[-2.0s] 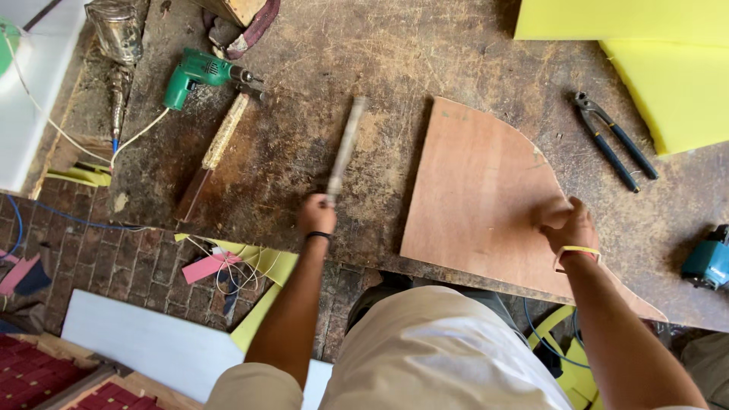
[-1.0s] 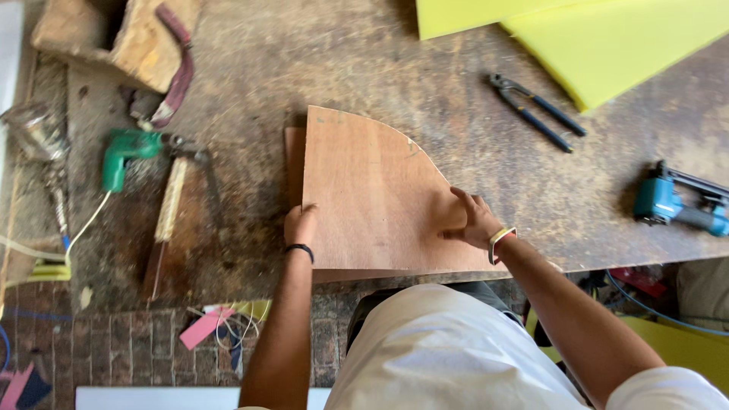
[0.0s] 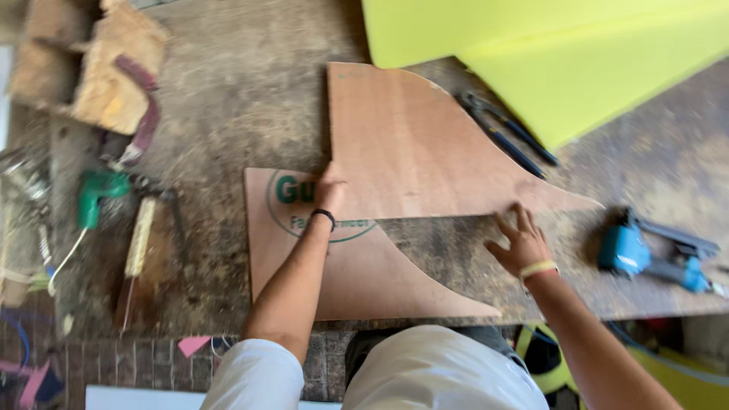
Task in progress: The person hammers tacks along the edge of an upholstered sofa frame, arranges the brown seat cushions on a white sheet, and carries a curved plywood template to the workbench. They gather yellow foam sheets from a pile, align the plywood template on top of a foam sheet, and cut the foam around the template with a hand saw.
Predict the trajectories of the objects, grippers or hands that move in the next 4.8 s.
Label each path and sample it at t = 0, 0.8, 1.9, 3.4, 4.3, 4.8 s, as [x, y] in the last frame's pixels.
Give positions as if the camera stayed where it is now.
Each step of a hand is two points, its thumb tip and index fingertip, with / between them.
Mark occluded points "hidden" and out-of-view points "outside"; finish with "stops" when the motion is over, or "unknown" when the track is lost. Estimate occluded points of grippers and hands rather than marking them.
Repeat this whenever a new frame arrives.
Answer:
plain curved plywood panel: [410, 150] [429, 160] stops
curved plywood panel with green logo: [336, 256] [296, 280] [270, 260] [242, 277] stops
green electric drill: [105, 189] [105, 189] [105, 189] [105, 189] [105, 189] [118, 207]
left hand: [350, 173]/[342, 144] [287, 233]/[277, 208] [241, 249]/[234, 231] [55, 355]/[69, 366] [88, 274]/[98, 269] [126, 268]/[151, 273]
right hand: [484, 245]/[494, 211] [389, 281]/[391, 266] [337, 245]/[345, 233] [116, 212]/[130, 217] [151, 279]/[156, 278] [111, 310]/[119, 310]

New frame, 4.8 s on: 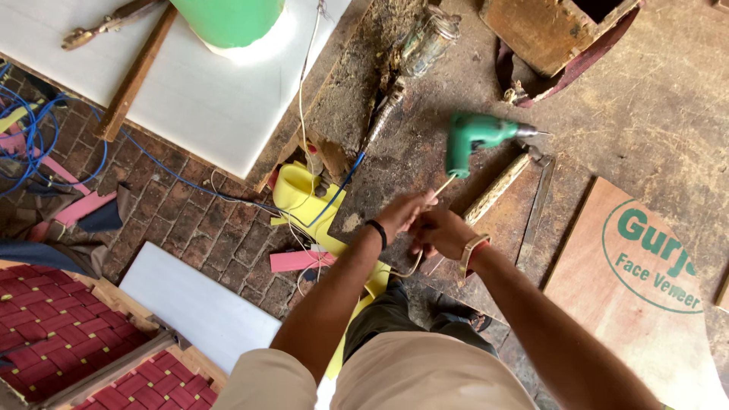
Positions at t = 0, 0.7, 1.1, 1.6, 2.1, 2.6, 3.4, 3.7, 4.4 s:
green electric drill: [478, 133] [276, 308] [288, 312] [303, 304] [316, 296] [327, 291] stops
metal glue spray gun with blue hose: [410, 66] [410, 66] [410, 66] [410, 66] [415, 57] [434, 93] outside outside outside
left hand: [431, 195]/[434, 211] [233, 339]/[242, 334] [274, 313]/[276, 309] [310, 230]/[308, 225] [393, 112]/[376, 100] [400, 169]/[390, 160] [444, 329]/[434, 319] [460, 341]/[451, 325] [507, 370]/[503, 354]
right hand: [414, 235]/[409, 236] [330, 274]/[323, 277] [353, 240]/[351, 241] [401, 209]/[396, 210] [435, 191]/[430, 185] [451, 211]/[459, 194] [657, 319]/[662, 315] [667, 307]/[672, 303] outside

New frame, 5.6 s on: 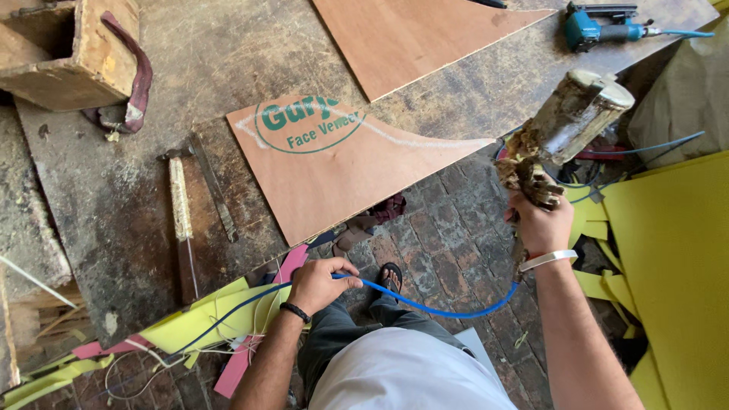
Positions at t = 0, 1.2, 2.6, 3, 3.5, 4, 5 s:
metal glue spray gun with blue hose: [556, 139] [334, 145] [439, 107] [490, 134] [456, 133] [360, 116] [243, 123]
left hand: [360, 285]/[352, 273] [309, 295]/[296, 276] [335, 278]/[324, 264] [352, 277]/[343, 258] [350, 281]/[340, 259] [320, 291]/[308, 272] [264, 271]/[248, 242]
right hand: [512, 193]/[513, 184] [360, 197]/[361, 171] [432, 176]/[437, 155] [473, 196]/[476, 176] [447, 200]/[446, 187] [385, 184]/[381, 167] [267, 190]/[266, 163]

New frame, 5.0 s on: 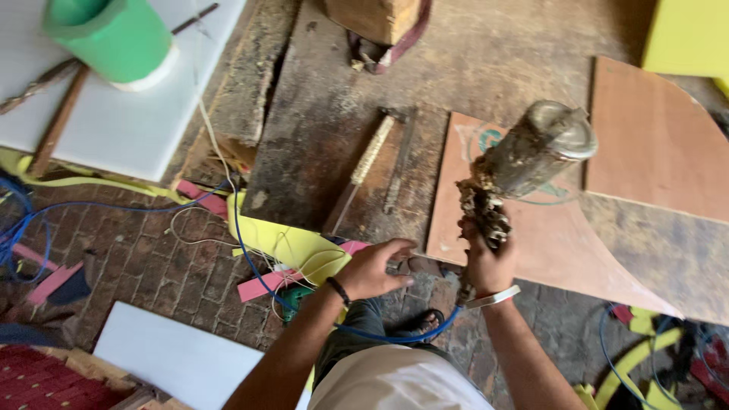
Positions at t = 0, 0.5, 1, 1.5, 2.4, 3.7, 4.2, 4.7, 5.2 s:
metal glue spray gun with blue hose: [515, 171] [243, 102] [266, 60] [257, 70] hidden hidden hidden [252, 91] [252, 91]
L-shaped yellow foam sheet: outside outside outside outside outside outside outside [710, 161] [602, 191]
long rectangular yellow foam piece: [689, 36] [689, 36] [689, 36] [689, 36] [689, 36] outside outside outside outside
left hand: [407, 282]/[409, 247] [296, 166]/[296, 155] [279, 119]/[271, 106] [272, 136]/[257, 125] [508, 180]/[507, 164] [611, 108]/[583, 121] outside [603, 155]/[568, 112] [458, 211]/[447, 191]
right hand: [468, 225]/[482, 203] [266, 169]/[281, 138] [325, 188]/[333, 173] [370, 192]/[371, 189] outside outside/[717, 273] outside [630, 231]/[610, 218] outside/[714, 273]

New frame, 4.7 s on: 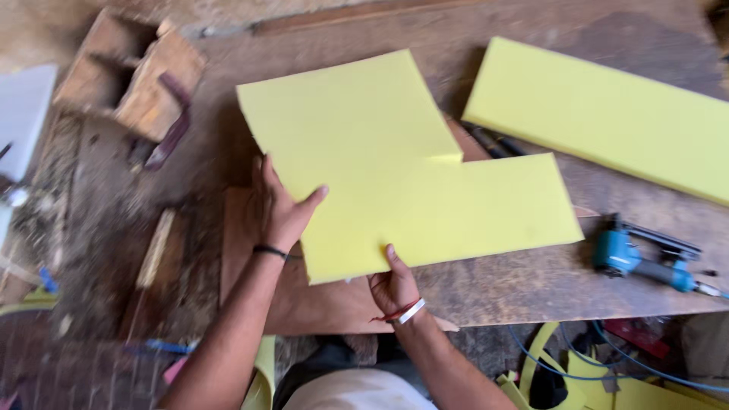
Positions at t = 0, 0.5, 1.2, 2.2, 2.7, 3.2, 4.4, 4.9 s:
L-shaped yellow foam sheet: [382, 182] [303, 234] [289, 257] [290, 254] [290, 254] [290, 268] [282, 253] [282, 253]
left hand: [329, 189]/[285, 160] [234, 274]/[233, 253] [223, 290]/[217, 268] [225, 292]/[217, 272] [227, 296]/[220, 277] [235, 297]/[225, 279] [271, 295]/[251, 264] [367, 327]/[367, 282]
right hand: [392, 245]/[383, 234] [486, 289]/[479, 261] [490, 313]/[492, 292] [462, 307]/[471, 298] [462, 308]/[474, 298] [417, 314]/[405, 285] [355, 325]/[353, 297] [475, 334]/[488, 325]

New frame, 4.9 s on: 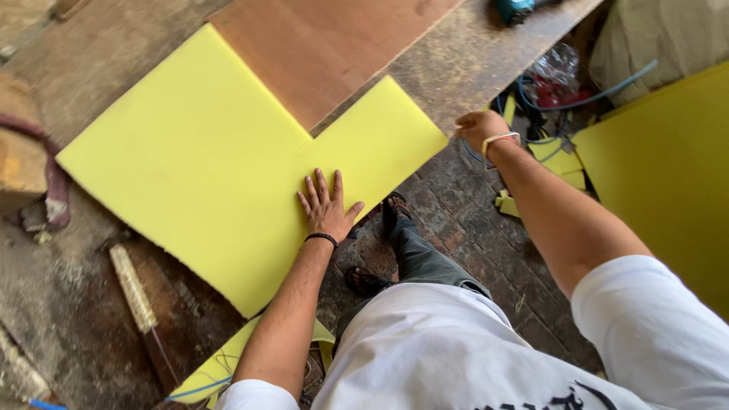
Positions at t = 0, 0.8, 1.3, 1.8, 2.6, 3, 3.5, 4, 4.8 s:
L-shaped yellow foam sheet: [233, 171] [248, 163] [241, 164] [241, 164] [241, 164] [241, 164] [241, 164] [241, 164] [276, 229]
left hand: [363, 201]/[336, 168] [374, 205]/[348, 169] [347, 204]/[324, 175] [231, 213]/[196, 202] [194, 156]/[153, 144] [237, 200]/[202, 191] [305, 227]/[267, 227] [325, 232]/[279, 230] [324, 335]/[326, 328]
right hand: [446, 130]/[450, 119] [441, 140]/[445, 138] [398, 156]/[389, 134] [268, 202]/[250, 171] [227, 193]/[209, 161] [221, 194]/[201, 163] [253, 140]/[247, 87] [246, 108]/[242, 104] [365, 182]/[355, 180]

